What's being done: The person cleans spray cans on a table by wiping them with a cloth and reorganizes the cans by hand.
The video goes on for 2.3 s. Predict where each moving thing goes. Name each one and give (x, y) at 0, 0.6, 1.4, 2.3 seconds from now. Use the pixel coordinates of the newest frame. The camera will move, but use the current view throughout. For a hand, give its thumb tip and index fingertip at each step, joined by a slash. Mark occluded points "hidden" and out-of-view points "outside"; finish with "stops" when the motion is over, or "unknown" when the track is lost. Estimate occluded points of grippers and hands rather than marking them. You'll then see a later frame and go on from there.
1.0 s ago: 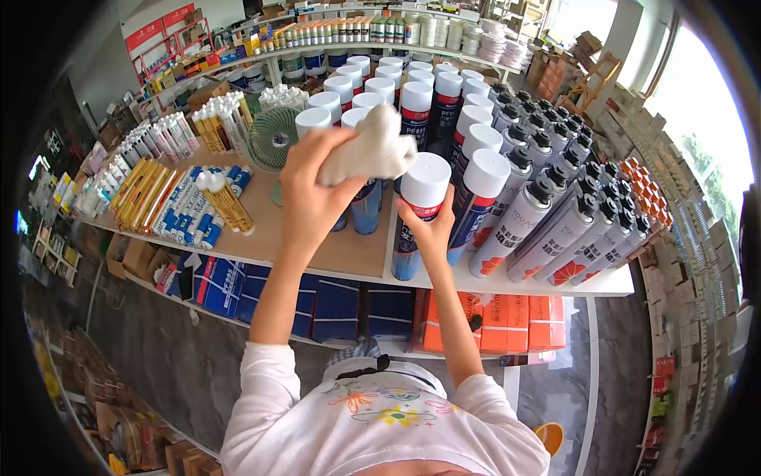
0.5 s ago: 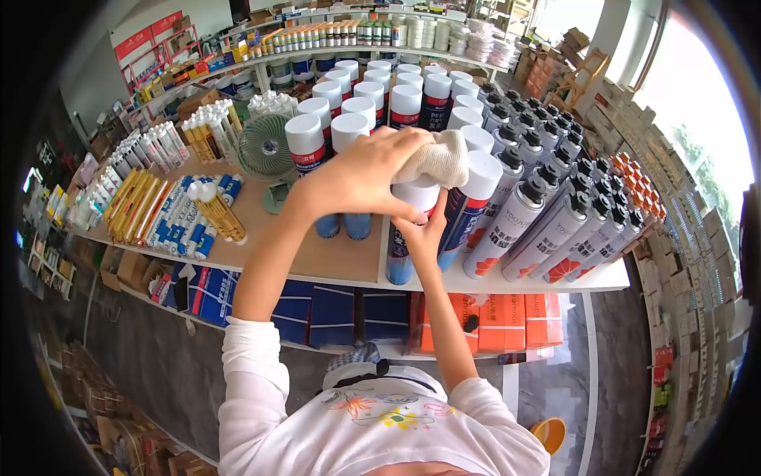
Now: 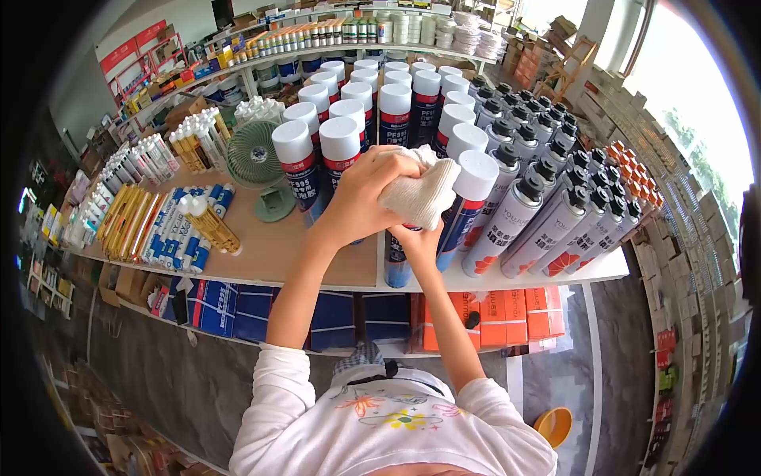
white cloth: (421, 190) (348, 166) (418, 183) (428, 168)
left hand: (415, 208)/(418, 174) (343, 182)/(324, 152) (403, 213)/(416, 171) (411, 207)/(419, 162)

